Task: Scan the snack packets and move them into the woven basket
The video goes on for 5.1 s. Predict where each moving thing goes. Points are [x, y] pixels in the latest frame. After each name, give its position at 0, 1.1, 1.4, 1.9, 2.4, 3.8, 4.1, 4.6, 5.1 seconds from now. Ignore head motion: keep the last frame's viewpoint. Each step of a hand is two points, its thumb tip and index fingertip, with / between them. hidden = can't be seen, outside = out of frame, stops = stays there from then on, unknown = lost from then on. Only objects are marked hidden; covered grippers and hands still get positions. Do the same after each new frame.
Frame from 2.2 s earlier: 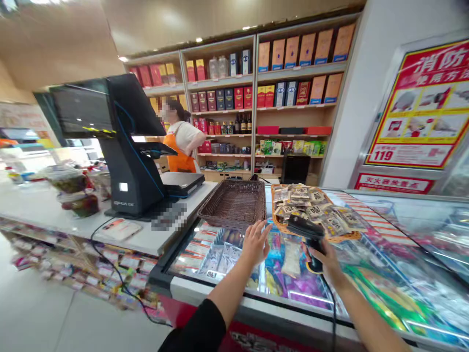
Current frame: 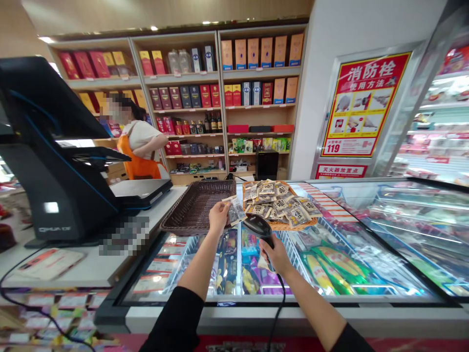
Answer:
black handheld barcode scanner: [262, 233] [286, 228] [285, 227] [267, 232] [269, 233] [317, 227] [315, 226] [271, 230] [260, 228]
small snack packet: [234, 210] [208, 217] stops
small snack packet: hidden [260, 210] [260, 209] [239, 203] [243, 206] [223, 214] [223, 214] hidden hidden
small snack packet: hidden hidden hidden hidden hidden [300, 209] [294, 202] [243, 203] [240, 214]
left hand: [231, 203]/[230, 206] [251, 215]/[258, 211] [249, 209]/[253, 205] [239, 208]/[239, 204] [238, 212]/[241, 205] [296, 223]/[300, 219] [288, 203]/[291, 202] [240, 207]/[239, 207] [243, 212]/[241, 213]
right hand: [259, 240]/[261, 244] [285, 230]/[283, 233] [283, 230]/[280, 232] [266, 237]/[266, 241] [268, 241]/[264, 248] [317, 229]/[311, 235] [312, 230]/[307, 234] [270, 237]/[269, 239] [257, 234]/[256, 238]

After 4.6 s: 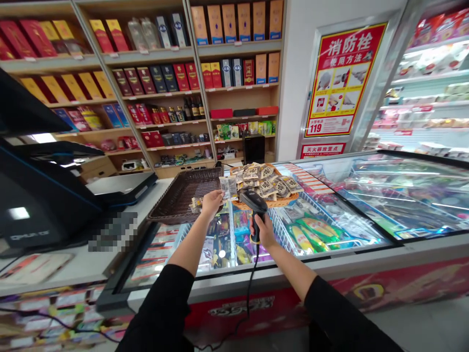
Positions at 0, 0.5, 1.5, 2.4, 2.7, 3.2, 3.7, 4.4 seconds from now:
black handheld barcode scanner: [256, 208] [245, 208] [294, 203] [278, 204] [243, 209] [240, 211] [252, 209] [251, 206]
small snack packet: [229, 188] [227, 198] [214, 198] hidden hidden hidden hidden hidden
small snack packet: hidden hidden hidden [233, 183] [217, 188] [218, 189] [193, 199] [193, 199]
left hand: [227, 192]/[226, 192] [229, 196]/[228, 197] [267, 185]/[266, 185] [232, 187]/[227, 188] [220, 194]/[213, 196] [219, 193]/[214, 196] [222, 187]/[226, 181] [224, 185]/[222, 186]
right hand: [255, 215]/[254, 217] [242, 213]/[242, 217] [296, 203]/[292, 210] [277, 208]/[276, 214] [241, 214]/[242, 217] [237, 216]/[239, 221] [251, 212]/[251, 216] [247, 211]/[247, 218]

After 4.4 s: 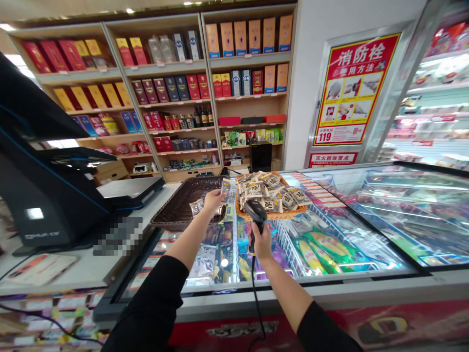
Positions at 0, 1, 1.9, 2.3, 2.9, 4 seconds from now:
black handheld barcode scanner: [256, 217] [253, 224] [283, 217] [244, 218] [237, 222] [275, 216]
small snack packet: [228, 191] [221, 209] hidden hidden hidden hidden
small snack packet: hidden hidden [238, 183] [214, 198] [217, 197] hidden
left hand: [229, 193]/[227, 194] [212, 205]/[204, 193] [239, 186]/[238, 191] [220, 201]/[218, 198] [220, 202]/[221, 197] [235, 189]/[236, 194]
right hand: [252, 223]/[252, 230] [249, 228]/[250, 231] [281, 220]/[280, 225] [242, 227]/[243, 232] [235, 229]/[238, 234] [273, 219]/[272, 226]

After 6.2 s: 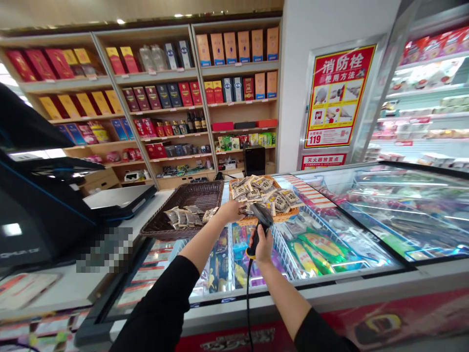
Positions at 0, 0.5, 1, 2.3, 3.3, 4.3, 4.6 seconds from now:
black handheld barcode scanner: [261, 222] [246, 222] [244, 224] [241, 225] [242, 227] [244, 226] [248, 225]
small snack packet: [245, 208] [217, 201] [222, 201] [225, 203] [224, 205] [228, 206] [215, 196]
left hand: [243, 216]/[246, 206] [219, 203]/[221, 203] [223, 207]/[221, 202] [226, 212]/[226, 205] [225, 211]/[225, 203] [226, 213]/[223, 209] [211, 204]/[211, 201]
right hand: [259, 225]/[258, 230] [242, 231]/[243, 235] [242, 232]/[243, 238] [238, 236]/[238, 244] [239, 239]/[239, 247] [240, 239]/[240, 248] [244, 236]/[243, 245]

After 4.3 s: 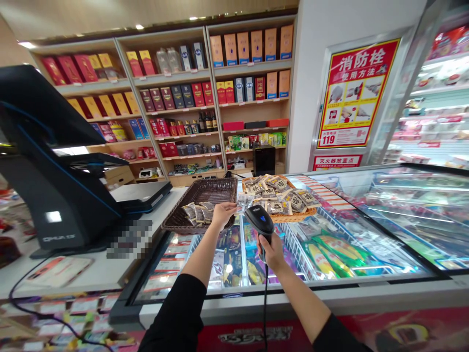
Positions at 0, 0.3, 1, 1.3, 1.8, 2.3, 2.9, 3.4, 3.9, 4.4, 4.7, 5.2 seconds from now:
black handheld barcode scanner: [262, 223] [266, 222] [303, 217] [301, 219] [297, 220] [260, 221] [257, 221] [284, 221] [278, 221] [260, 223] [260, 223] [275, 225]
small snack packet: [244, 202] [231, 193] hidden hidden hidden hidden hidden hidden hidden hidden hidden hidden
small snack packet: hidden hidden [279, 205] [266, 199] [258, 194] [231, 198] [228, 198] [222, 209] hidden hidden hidden hidden
small snack packet: hidden hidden hidden hidden hidden hidden hidden [259, 205] [249, 203] [240, 200] [240, 200] hidden
left hand: [242, 209]/[239, 206] [227, 200]/[226, 197] [277, 212]/[281, 204] [265, 205]/[265, 198] [259, 195]/[258, 197] [234, 199]/[233, 201] [230, 201]/[228, 200] [260, 205]/[253, 206] [247, 199]/[243, 201] [238, 203]/[232, 204] [238, 203]/[232, 204] [220, 204]/[213, 194]
right hand: [258, 234]/[257, 244] [263, 232]/[261, 241] [301, 218]/[299, 224] [299, 219]/[296, 224] [296, 221]/[294, 227] [258, 229]/[259, 235] [257, 230]/[259, 235] [283, 222]/[281, 229] [275, 225]/[274, 231] [259, 234]/[260, 236] [259, 232]/[260, 238] [273, 228]/[272, 233]

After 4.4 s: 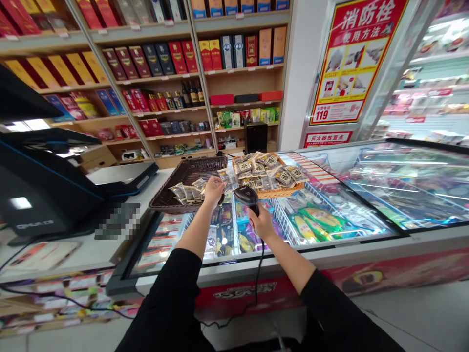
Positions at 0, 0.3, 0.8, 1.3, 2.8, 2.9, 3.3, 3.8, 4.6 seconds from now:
black handheld barcode scanner: [248, 199] [249, 200] [263, 200] [286, 193] [242, 197] [242, 197] [243, 196] [258, 198] [258, 198]
left hand: [227, 182]/[220, 182] [227, 182]/[221, 183] [208, 183]/[199, 173] [268, 180]/[262, 186] [220, 179]/[221, 181] stops
right hand: [247, 209]/[248, 212] [247, 208]/[248, 213] [260, 204]/[260, 208] [286, 192]/[284, 200] [242, 207]/[242, 209] [242, 206]/[242, 208] [242, 205]/[243, 209] [256, 200]/[256, 206] [257, 199]/[256, 206]

